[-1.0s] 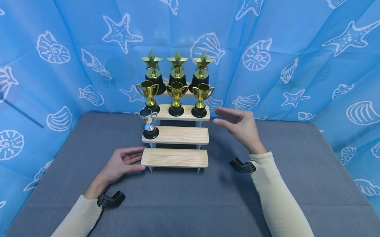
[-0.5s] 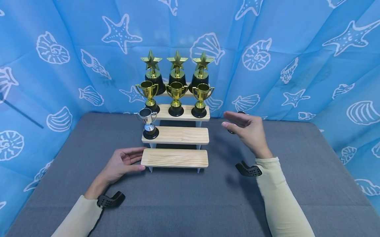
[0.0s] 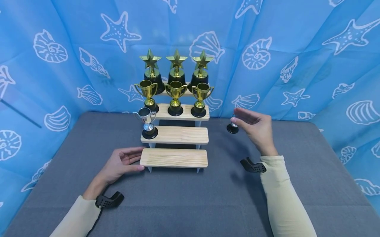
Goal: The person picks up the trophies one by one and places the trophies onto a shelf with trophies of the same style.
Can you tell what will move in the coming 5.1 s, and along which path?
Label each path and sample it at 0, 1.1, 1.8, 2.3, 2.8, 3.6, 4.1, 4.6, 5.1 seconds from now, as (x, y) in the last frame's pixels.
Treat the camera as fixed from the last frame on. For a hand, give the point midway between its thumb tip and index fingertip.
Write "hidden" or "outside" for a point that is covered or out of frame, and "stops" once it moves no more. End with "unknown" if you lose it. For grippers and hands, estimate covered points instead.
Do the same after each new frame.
small silver cup trophy: (235, 124) (235, 124) (235, 124) (235, 124) (235, 124) (236, 122) (236, 122) (235, 121) (233, 115)
right hand: (237, 113) (250, 111) (246, 115) (244, 117) (238, 122) (237, 125) (237, 125) (236, 123) (234, 118)

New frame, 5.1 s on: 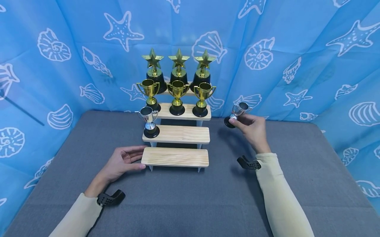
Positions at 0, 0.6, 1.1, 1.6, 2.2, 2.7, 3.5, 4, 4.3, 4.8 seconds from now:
small silver cup trophy: (235, 115) (230, 114) (223, 118) (215, 122) (207, 126) (198, 126) (183, 129) (178, 127) (176, 126) (175, 124)
right hand: (235, 118) (230, 115) (222, 121) (215, 126) (207, 130) (198, 130) (184, 135) (179, 132) (176, 131) (174, 129)

